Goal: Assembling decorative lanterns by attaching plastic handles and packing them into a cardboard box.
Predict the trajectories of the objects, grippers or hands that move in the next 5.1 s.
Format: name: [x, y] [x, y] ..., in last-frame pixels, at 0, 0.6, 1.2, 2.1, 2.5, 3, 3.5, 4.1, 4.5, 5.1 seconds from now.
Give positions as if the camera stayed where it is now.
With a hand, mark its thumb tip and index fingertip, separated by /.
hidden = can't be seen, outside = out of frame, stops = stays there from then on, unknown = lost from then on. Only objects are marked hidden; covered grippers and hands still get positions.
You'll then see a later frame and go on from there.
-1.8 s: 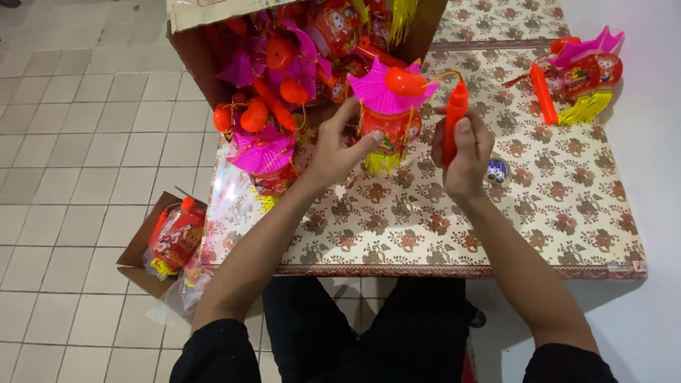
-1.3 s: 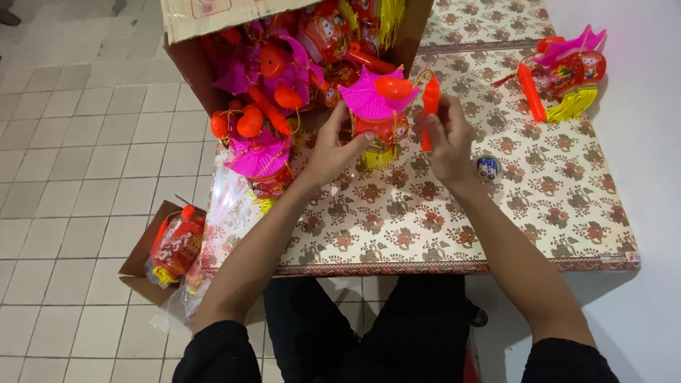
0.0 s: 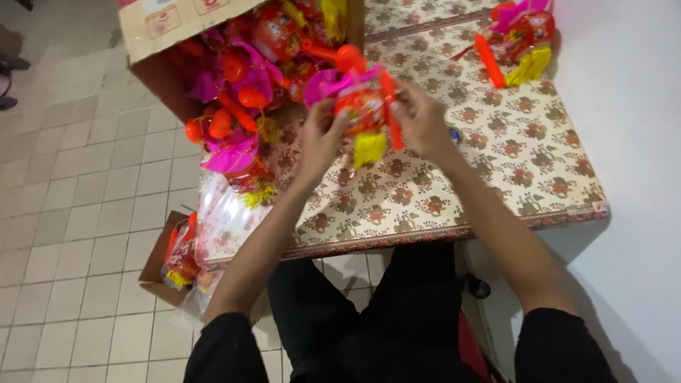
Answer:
red lantern with pink roof: [358, 106] [460, 59] [465, 45] [454, 41] stops
red lantern with pink roof: [243, 166] [243, 166] [243, 166] [240, 171] [256, 141] [311, 94] [355, 79] [405, 76] [376, 56] [379, 92]
orange plastic handle tube: hidden hidden hidden hidden hidden [219, 132] [267, 122] [319, 129] [342, 100] [352, 135]
red lantern with pink roof: hidden hidden hidden [89, 150] [89, 150] [217, 153] [228, 140] [244, 142] stops
left hand: [352, 116]/[341, 102] [458, 71]/[438, 63] [439, 84]/[438, 70] [238, 167]/[220, 156] [204, 165]/[201, 151] [265, 151]/[227, 125] [253, 143]/[199, 118] [319, 153]/[286, 122] [343, 118]/[336, 101] [340, 140]/[339, 128]
right hand: [387, 108]/[390, 83] [489, 64]/[492, 53] [482, 66]/[484, 56] [261, 207]/[251, 151] [259, 177]/[260, 114] [332, 131]/[326, 69] [380, 112]/[366, 59] [442, 77]/[428, 62] [381, 88]/[403, 40] [388, 126]/[393, 79]

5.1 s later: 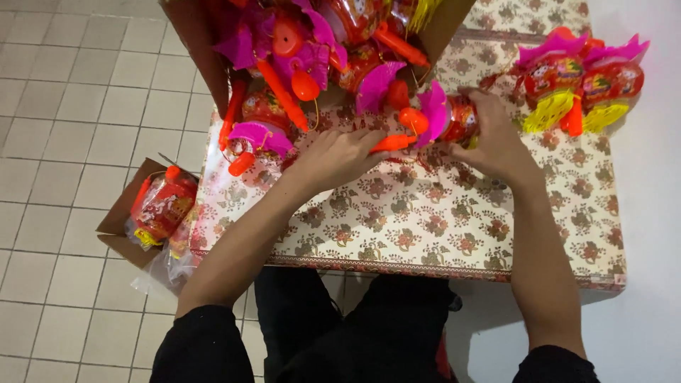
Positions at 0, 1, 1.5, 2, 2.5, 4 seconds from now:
red lantern with pink roof: [452, 117] [465, 115] [465, 115] [465, 115] [465, 115] [472, 107]
orange plastic handle tube: [389, 144] [383, 162] [389, 150] [387, 151] [388, 150] [391, 143]
left hand: [384, 155]/[385, 139] [385, 172]/[382, 166] [392, 160]/[389, 140] [391, 164]/[384, 144] [396, 176]/[387, 145] [394, 156]/[391, 153]
right hand: [442, 152]/[462, 98] [393, 167]/[399, 150] [394, 160]/[404, 140] [395, 158]/[400, 142] [404, 149]/[412, 144] [424, 142]/[429, 136]

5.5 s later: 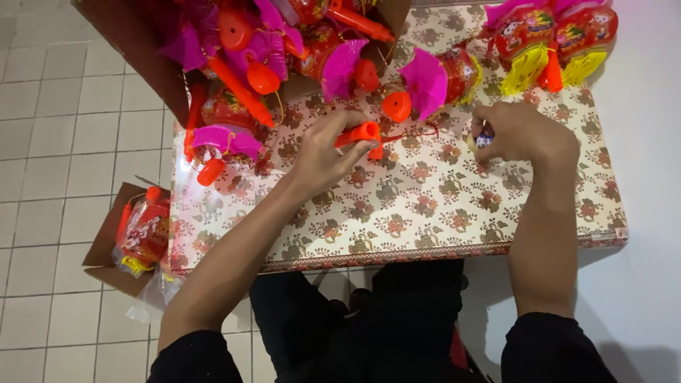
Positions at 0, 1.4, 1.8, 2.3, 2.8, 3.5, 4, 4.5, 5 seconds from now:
orange plastic handle tube: [356, 134] [372, 144] [358, 126] [354, 132] [361, 137] [359, 149] [363, 147] [361, 140] [362, 138]
blue and white battery: [484, 138] [401, 134] [367, 122] [366, 129] [378, 136] hidden hidden hidden hidden
left hand: [375, 142]/[369, 124] [380, 155]/[379, 136] [369, 135]/[374, 110] [368, 138]/[374, 118] [373, 145]/[372, 129] [367, 161]/[367, 148] [364, 159]/[370, 147] [367, 152]/[374, 140] [366, 153]/[359, 132]
right hand: [484, 166]/[480, 143] [412, 137]/[425, 126] [405, 122]/[395, 115] [387, 144]/[387, 127] [383, 141]/[381, 124] [380, 154]/[379, 143] [381, 150]/[382, 138] [389, 142]/[390, 131] [390, 143]/[392, 130]

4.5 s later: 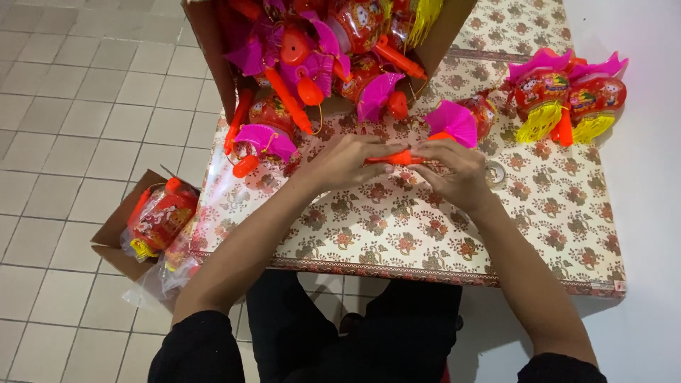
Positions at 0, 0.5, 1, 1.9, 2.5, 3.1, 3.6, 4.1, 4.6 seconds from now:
left hand: [393, 170]/[400, 160] [390, 171]/[386, 152] [392, 164]/[388, 154] [396, 167]/[393, 162] [388, 163]/[391, 143] [380, 155]/[374, 162] [384, 155]/[376, 161] [386, 154]/[374, 167] [394, 155]/[391, 146]
right hand: [412, 165]/[415, 155] [412, 167]/[416, 155] [412, 165]/[416, 154] [410, 165]/[414, 156] [421, 157]/[426, 146] [412, 159]/[416, 151] [411, 163]/[416, 154] [410, 163]/[414, 154] [415, 161]/[421, 150]

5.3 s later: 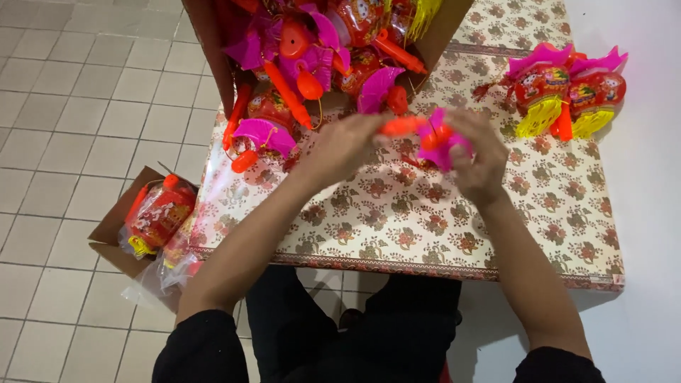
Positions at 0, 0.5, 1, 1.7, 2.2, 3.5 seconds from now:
red lantern with pink roof: [449, 143] [439, 127] [444, 127] [438, 131] [438, 130] [450, 144]
orange plastic handle tube: [395, 127] [385, 104] [381, 101] [382, 104] [384, 108] [371, 163]
left hand: [391, 142]/[391, 123] [379, 111]/[392, 108] [367, 112]/[385, 98] [368, 109]/[388, 107] [371, 116]/[391, 114] [360, 161]/[361, 171]
right hand: [454, 142]/[444, 120] [457, 133]/[471, 96] [464, 121]/[473, 105] [463, 133]/[465, 111] [455, 129]/[462, 103] [457, 127]/[451, 126]

